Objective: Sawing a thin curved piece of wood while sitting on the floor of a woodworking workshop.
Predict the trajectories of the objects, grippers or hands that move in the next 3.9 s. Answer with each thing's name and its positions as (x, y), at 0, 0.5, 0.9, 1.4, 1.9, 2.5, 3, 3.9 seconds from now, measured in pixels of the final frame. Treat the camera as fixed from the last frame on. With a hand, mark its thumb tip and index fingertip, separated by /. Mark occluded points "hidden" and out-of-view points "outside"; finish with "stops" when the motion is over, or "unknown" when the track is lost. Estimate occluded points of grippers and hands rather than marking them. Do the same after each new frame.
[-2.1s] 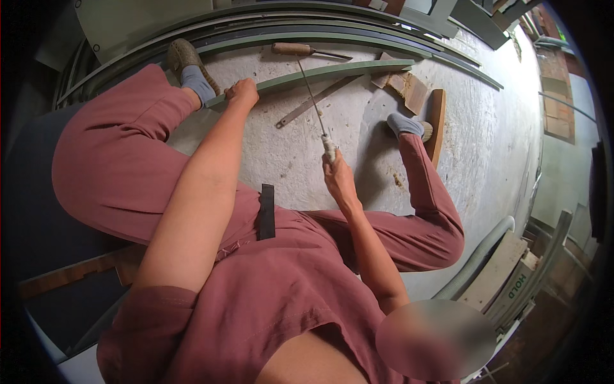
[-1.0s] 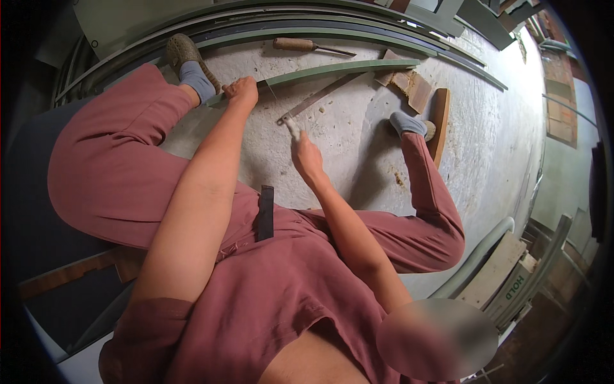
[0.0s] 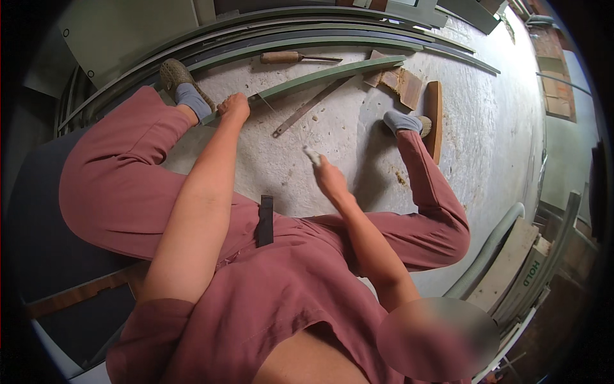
hand saw with white wrapped handle: (293, 133) (366, 96) (330, 114) (327, 108) (317, 81) (326, 95) (348, 95) (341, 107)
left hand: (239, 107)/(239, 104) (285, 95)/(276, 87) (300, 91)/(293, 83) (300, 90)/(293, 85) (299, 92)/(293, 87) (299, 91)/(297, 90) (304, 90)/(301, 86) (301, 91)/(296, 88)
right hand: (315, 163)/(318, 159) (365, 140)/(369, 137) (338, 147)/(343, 144) (335, 147)/(341, 144) (325, 119)/(331, 117) (331, 128)/(336, 123) (352, 137)/(352, 136) (343, 141)/(347, 135)

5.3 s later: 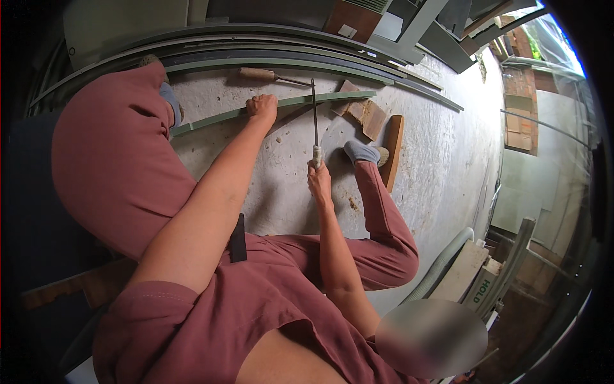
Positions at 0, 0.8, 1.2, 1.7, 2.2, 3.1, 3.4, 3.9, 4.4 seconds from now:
hand saw with white wrapped handle: (316, 127) (316, 92) (338, 118) (327, 129) (322, 113) (348, 114) (337, 121) (341, 97) (334, 95)
right hand: (312, 163)/(314, 160) (315, 129)/(318, 128) (326, 160)/(329, 155) (319, 164)/(320, 162) (317, 149)/(319, 147) (335, 151)/(337, 147) (328, 156)/(330, 153) (328, 130)/(329, 130) (327, 132)/(329, 131)

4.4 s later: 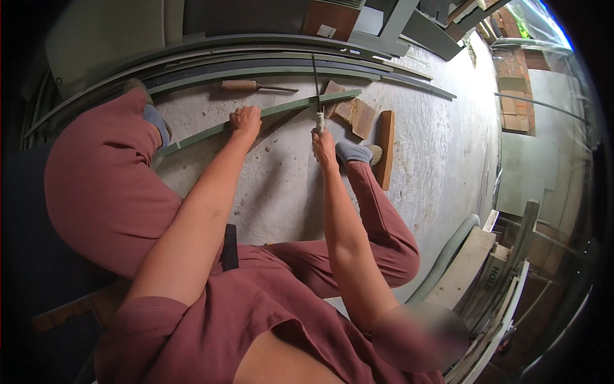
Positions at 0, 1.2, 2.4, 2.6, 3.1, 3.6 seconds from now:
hand saw with white wrapped handle: (318, 98) (325, 99) (339, 124) (339, 127) (328, 130) (329, 122)
right hand: (314, 135)/(316, 134) (325, 133)/(326, 136) (327, 160)/(329, 157) (325, 160)/(327, 159) (318, 160)/(321, 159) (319, 155)/(322, 154)

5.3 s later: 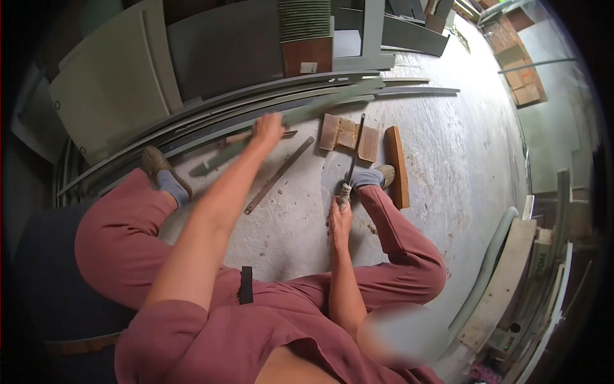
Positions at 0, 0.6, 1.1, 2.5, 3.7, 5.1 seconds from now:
thin green wooden strip: (286, 117) (274, 89) hidden hidden hidden hidden
hand saw with white wrapped handle: (353, 161) (325, 166) (312, 156) stops
left hand: (282, 134)/(277, 128) (234, 112)/(228, 98) (228, 112)/(227, 94) (161, 209)/(161, 156) unknown
right hand: (335, 198)/(335, 200) (297, 191)/(303, 194) (283, 175)/(294, 169) (411, 253)/(420, 245) (445, 276)/(449, 267) outside

